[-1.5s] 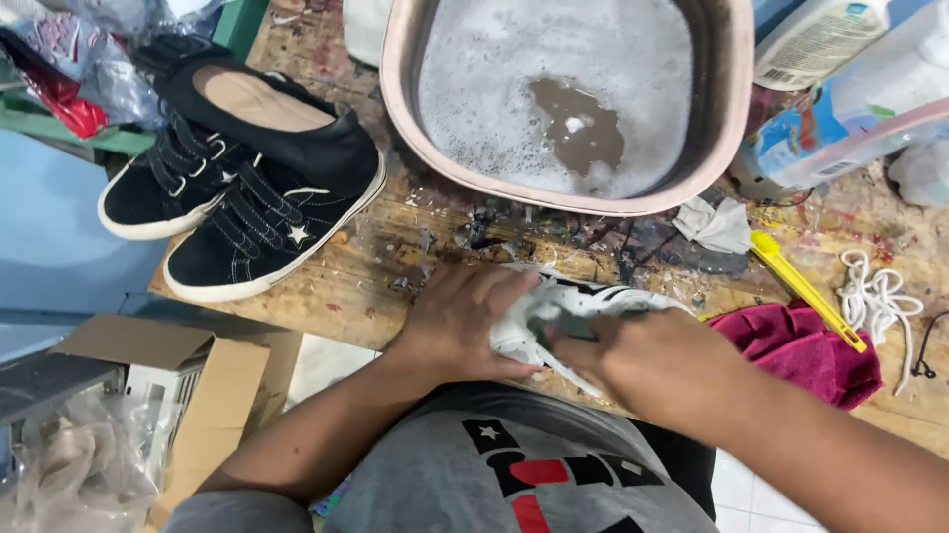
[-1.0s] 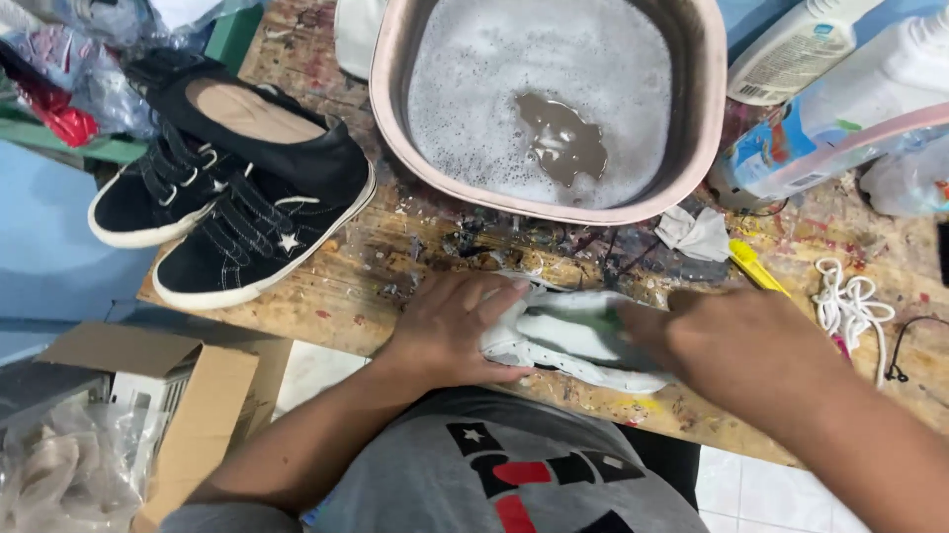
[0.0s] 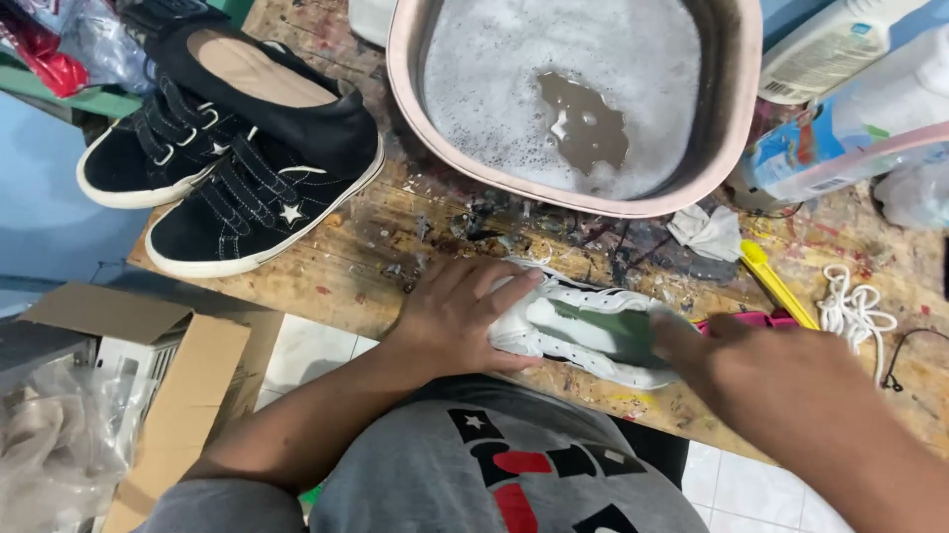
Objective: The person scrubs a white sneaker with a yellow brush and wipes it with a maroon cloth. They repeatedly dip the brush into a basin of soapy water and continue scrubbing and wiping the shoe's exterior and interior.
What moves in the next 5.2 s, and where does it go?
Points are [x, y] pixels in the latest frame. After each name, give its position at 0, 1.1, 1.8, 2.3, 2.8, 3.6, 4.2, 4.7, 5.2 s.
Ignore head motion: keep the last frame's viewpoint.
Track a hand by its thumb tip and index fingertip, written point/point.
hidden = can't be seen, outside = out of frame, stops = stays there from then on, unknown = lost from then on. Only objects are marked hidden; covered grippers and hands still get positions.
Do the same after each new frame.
white sneaker: [575, 329] [558, 327] [568, 323] [591, 333] [585, 329] [568, 318] [590, 329] [539, 298] [521, 301]
dark green brush: [611, 330] [565, 319] [564, 335] [713, 246] [918, 123] stops
maroon cloth: [753, 321] [753, 321] [753, 321] [753, 321] [753, 321] [658, 309] [815, 370] [643, 306] [637, 280]
left hand: [546, 360]/[534, 277] [528, 364]/[538, 271] [524, 372]/[534, 275] [528, 377]/[559, 310] [528, 343]/[555, 347] [523, 340]/[555, 340] [556, 385]/[578, 336] [540, 339]/[556, 361] [506, 362]/[504, 244]
right hand: [706, 380]/[651, 320] [615, 345]/[563, 311] [563, 370]/[552, 336] unknown

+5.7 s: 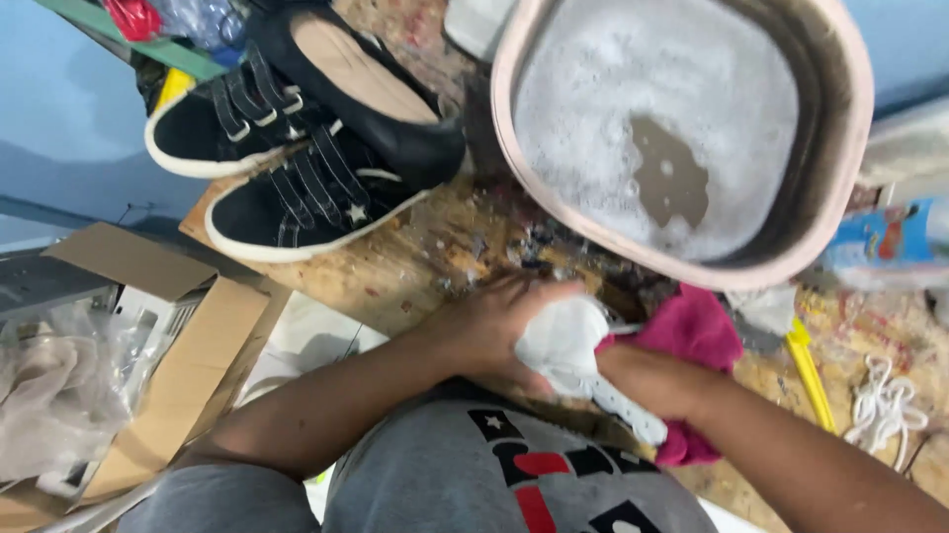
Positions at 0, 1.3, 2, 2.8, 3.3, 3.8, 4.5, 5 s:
white sneaker: [571, 352] [641, 393] [586, 340] [572, 318] [609, 352] [636, 375] stops
maroon cloth: [688, 343] [805, 417] [672, 401] [710, 357] [791, 417] [744, 370] [749, 392] [749, 406]
left hand: [544, 404]/[576, 285] [571, 439]/[598, 354] [594, 399]/[601, 407] [579, 372]/[581, 366] [592, 389]/[597, 349] [651, 361]/[665, 321] [645, 354]/[651, 314] [647, 327]/[602, 333]
right hand: [611, 399]/[603, 395] [884, 487]/[885, 440] [623, 474]/[626, 408] [554, 418]/[583, 406] [827, 491]/[824, 461] [703, 449]/[695, 429] [759, 417]/[791, 390] outside

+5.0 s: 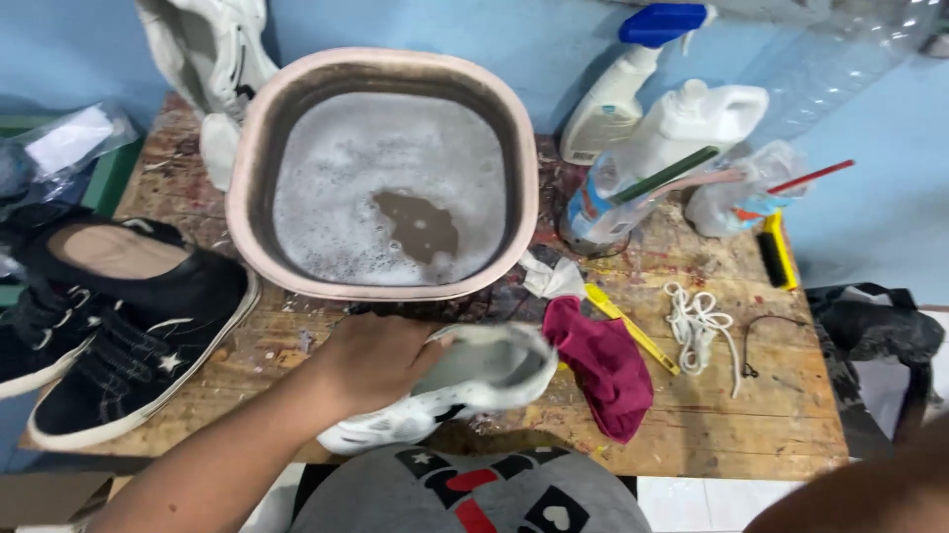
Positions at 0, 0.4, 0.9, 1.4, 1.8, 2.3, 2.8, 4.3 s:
white sneaker: [452, 382] [441, 364] [454, 352] [460, 352] [455, 345] [449, 352] [442, 343] [436, 370]
yellow toothbrush-style brush: [632, 329] [632, 329] [628, 301] [647, 177] [649, 164] [632, 200] [535, 325] [490, 392]
left hand: [444, 340]/[420, 361] [434, 329]/[426, 342] [461, 389]/[458, 338] [452, 402]/[482, 373] [451, 398]/[472, 377] [457, 398]/[465, 394] [456, 381]/[453, 399] [449, 378]/[439, 352]
right hand: [859, 331]/[896, 315] [655, 310]/[654, 297] [670, 329]/[675, 319] [691, 145]/[683, 142] [721, 156]/[725, 172] [721, 240]/[711, 227] [615, 368]/[580, 343] [569, 351]/[593, 340]

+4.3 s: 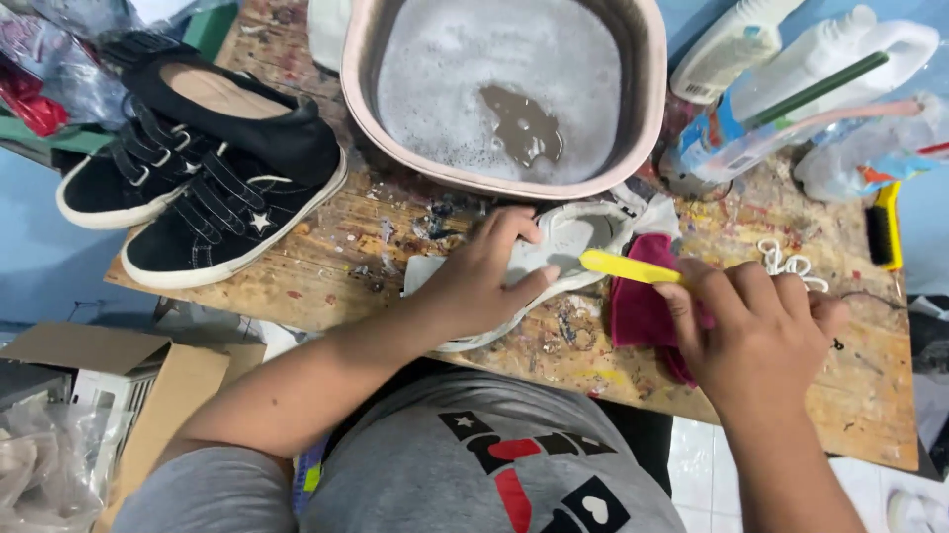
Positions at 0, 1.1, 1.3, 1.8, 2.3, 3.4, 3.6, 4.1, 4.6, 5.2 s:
white sneaker: [534, 269] [598, 300] [601, 301] [597, 299] [593, 299] stops
yellow toothbrush-style brush: [638, 269] [782, 119] [798, 127] [669, 213] [636, 243] [637, 241] [674, 224] [646, 235] [634, 245] [624, 257]
left hand: [550, 278]/[536, 254] [587, 257]/[582, 248] [585, 269]/[574, 272] [580, 269]/[599, 226] [580, 272]/[571, 283] [575, 268]/[604, 233] [571, 269]/[602, 230] [581, 278]/[610, 221] [581, 280]/[614, 230] [577, 291]/[610, 251]
right hand: [670, 278]/[698, 271] [840, 110]/[840, 116] [854, 127]/[848, 129] [663, 222]/[713, 222] [670, 237]/[718, 249] [653, 226]/[699, 233] [682, 221]/[712, 235] [655, 230]/[688, 245] [648, 240]/[672, 246] [646, 257]/[677, 272]

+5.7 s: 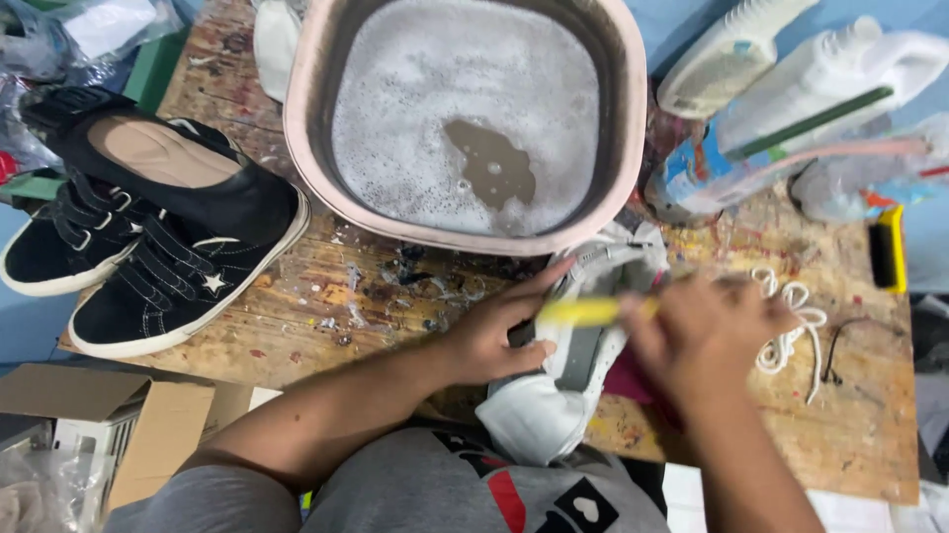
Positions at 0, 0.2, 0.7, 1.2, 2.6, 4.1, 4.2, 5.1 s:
yellow toothbrush-style brush: [599, 311] [602, 310] [580, 330] [566, 329] [625, 266] [648, 278] [739, 253] [753, 156]
left hand: [551, 353]/[578, 316] [556, 353]/[567, 321] [551, 351]/[558, 345] [550, 350]/[556, 339] [594, 319]/[619, 233] [582, 319]/[626, 245] [582, 323]/[625, 245] [594, 299]/[655, 247]
right hand: [615, 309]/[656, 316] [622, 297]/[664, 313] [635, 284]/[660, 295] [624, 278]/[649, 299] [708, 245]/[714, 259] [888, 314]/[868, 282] [850, 248]/[835, 281] [794, 145]/[751, 149]

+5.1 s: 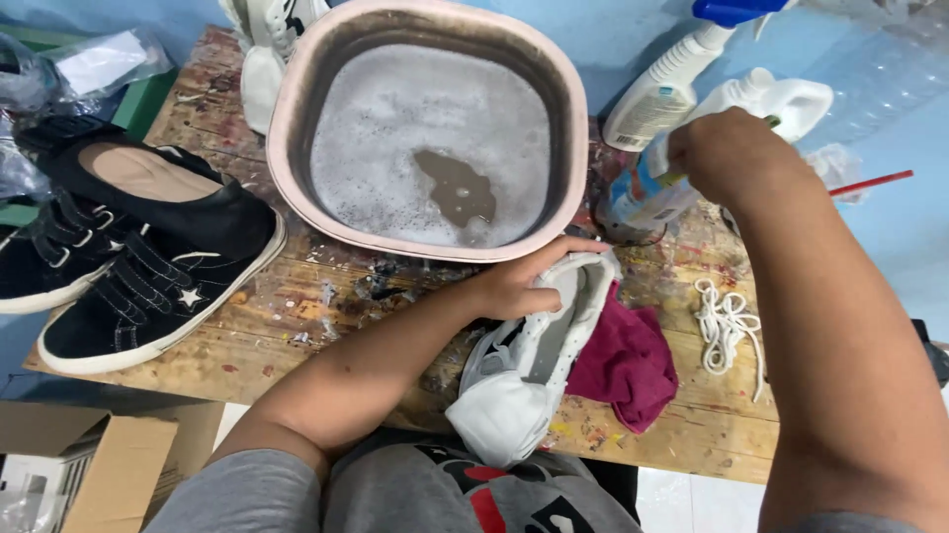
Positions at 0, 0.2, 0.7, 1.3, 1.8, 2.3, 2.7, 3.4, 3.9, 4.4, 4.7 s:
white sneaker: [534, 355] [528, 354] [524, 354] [530, 355] [531, 354] [531, 357] [532, 357] [531, 360] [534, 359] [535, 372] [517, 372]
yellow toothbrush-style brush: [684, 176] [685, 157] [638, 255] [624, 265] [612, 263] [625, 256] [600, 270] [613, 270] [652, 258] [702, 235] [634, 294]
left hand: [555, 300]/[605, 252] [551, 298]/[593, 251] [585, 278]/[590, 251] [578, 275]/[586, 248] [584, 271]/[593, 251] [582, 274]/[589, 252] [577, 277]/[588, 252] [574, 282]/[590, 254] [585, 276]/[592, 255] [604, 381]/[569, 330] [557, 371]/[563, 347]
right hand: [715, 165]/[682, 170] [713, 148]/[714, 139] [717, 233]/[720, 265] [698, 254]/[696, 277] [684, 236]/[686, 258] [688, 240]/[693, 261] [684, 247]/[679, 266] [695, 245]/[691, 266] [722, 243]/[721, 270] [748, 252]/[686, 263] [685, 253]/[690, 293]

